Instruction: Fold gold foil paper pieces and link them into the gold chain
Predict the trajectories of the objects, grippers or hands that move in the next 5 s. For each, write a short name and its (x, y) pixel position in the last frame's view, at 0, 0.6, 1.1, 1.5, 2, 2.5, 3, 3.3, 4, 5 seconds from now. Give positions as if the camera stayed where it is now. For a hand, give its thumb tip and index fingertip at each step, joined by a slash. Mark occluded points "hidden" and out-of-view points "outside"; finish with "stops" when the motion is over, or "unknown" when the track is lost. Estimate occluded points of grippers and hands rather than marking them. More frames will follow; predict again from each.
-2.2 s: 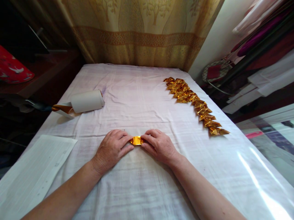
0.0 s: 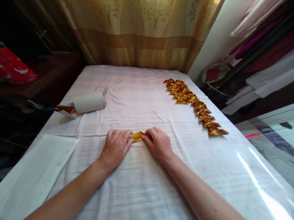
left hand: (131, 139)/(132, 135) (132, 139)/(134, 138) (134, 139)/(136, 138) (133, 140)/(136, 138) (134, 140)/(136, 138) (132, 140)/(135, 137) (131, 144)/(133, 135) (138, 152)/(139, 136) (124, 156)/(129, 142) (133, 140)/(133, 136)
right hand: (143, 135)/(145, 137) (145, 134)/(144, 135) (139, 145)/(138, 131) (145, 148)/(142, 134) (143, 149)/(142, 133) unknown

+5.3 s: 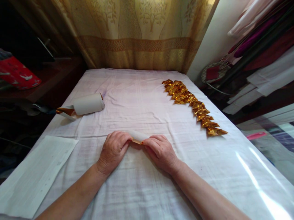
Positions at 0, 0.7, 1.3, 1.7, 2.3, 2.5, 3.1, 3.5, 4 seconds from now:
left hand: (129, 140)/(131, 139) (136, 146)/(139, 144) (132, 145)/(137, 146) (134, 148)/(137, 149) (135, 149)/(134, 149) stops
right hand: (145, 145)/(142, 146) (152, 145)/(145, 143) (145, 148)/(141, 148) (141, 152)/(139, 153) (142, 149)/(140, 150) (139, 146)/(140, 147) (136, 144)/(138, 145) stops

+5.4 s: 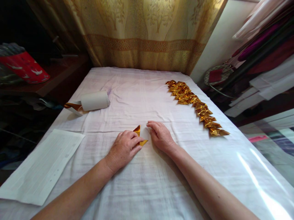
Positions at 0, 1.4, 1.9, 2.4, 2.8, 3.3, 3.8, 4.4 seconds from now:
left hand: (141, 146)/(144, 142) (132, 144)/(133, 143) (135, 141)/(136, 141) (132, 141)/(138, 139) (135, 146)/(140, 141) (137, 147)/(142, 138) stops
right hand: (152, 130)/(145, 127) (145, 131)/(144, 125) (152, 138)/(143, 132) (147, 139)/(143, 140) (147, 137)/(144, 137) (145, 135)/(145, 135) stops

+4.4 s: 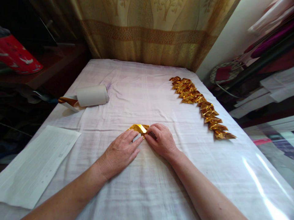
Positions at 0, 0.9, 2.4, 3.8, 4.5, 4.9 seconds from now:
left hand: (137, 148)/(143, 138) (137, 148)/(146, 139) (136, 150)/(140, 145) (131, 138)/(132, 135) (133, 142)/(133, 135) (131, 136)/(132, 133)
right hand: (146, 135)/(147, 134) (149, 133)/(147, 134) (148, 132)/(145, 128) (143, 141)/(140, 134) (137, 141)/(141, 134) (136, 141)/(141, 133)

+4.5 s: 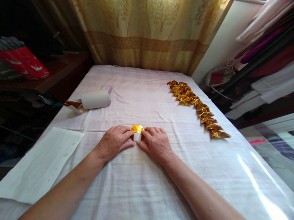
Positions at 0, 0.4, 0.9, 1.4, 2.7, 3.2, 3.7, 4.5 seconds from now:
left hand: (134, 142)/(133, 136) (132, 136)/(133, 134) (131, 136)/(131, 135) (130, 130)/(128, 132) (129, 130)/(131, 128) (138, 143)/(139, 130) (132, 142)/(136, 131) (126, 147)/(130, 138)
right hand: (138, 141)/(142, 135) (137, 141)/(141, 134) (143, 135)/(141, 134) (144, 131)/(143, 132) (140, 141)/(139, 128) (139, 141)/(139, 128) (139, 141)/(139, 129) (135, 134)/(137, 130)

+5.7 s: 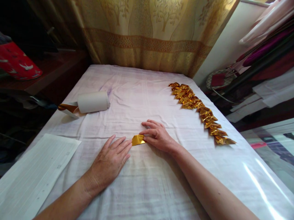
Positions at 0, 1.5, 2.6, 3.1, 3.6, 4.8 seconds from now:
gold foil paper piece: (138, 140) (140, 133) (143, 118) (142, 119) (142, 121) (141, 122)
left hand: (128, 153)/(134, 145) (135, 134)/(135, 134) (136, 118)/(136, 117) (134, 120)/(134, 119) (134, 120)/(134, 123) (134, 121)/(134, 124)
right hand: (144, 137)/(139, 134) (146, 133)/(144, 133) (152, 119)/(149, 118) (152, 118)/(148, 119) (151, 119)/(147, 121) (150, 121)/(146, 124)

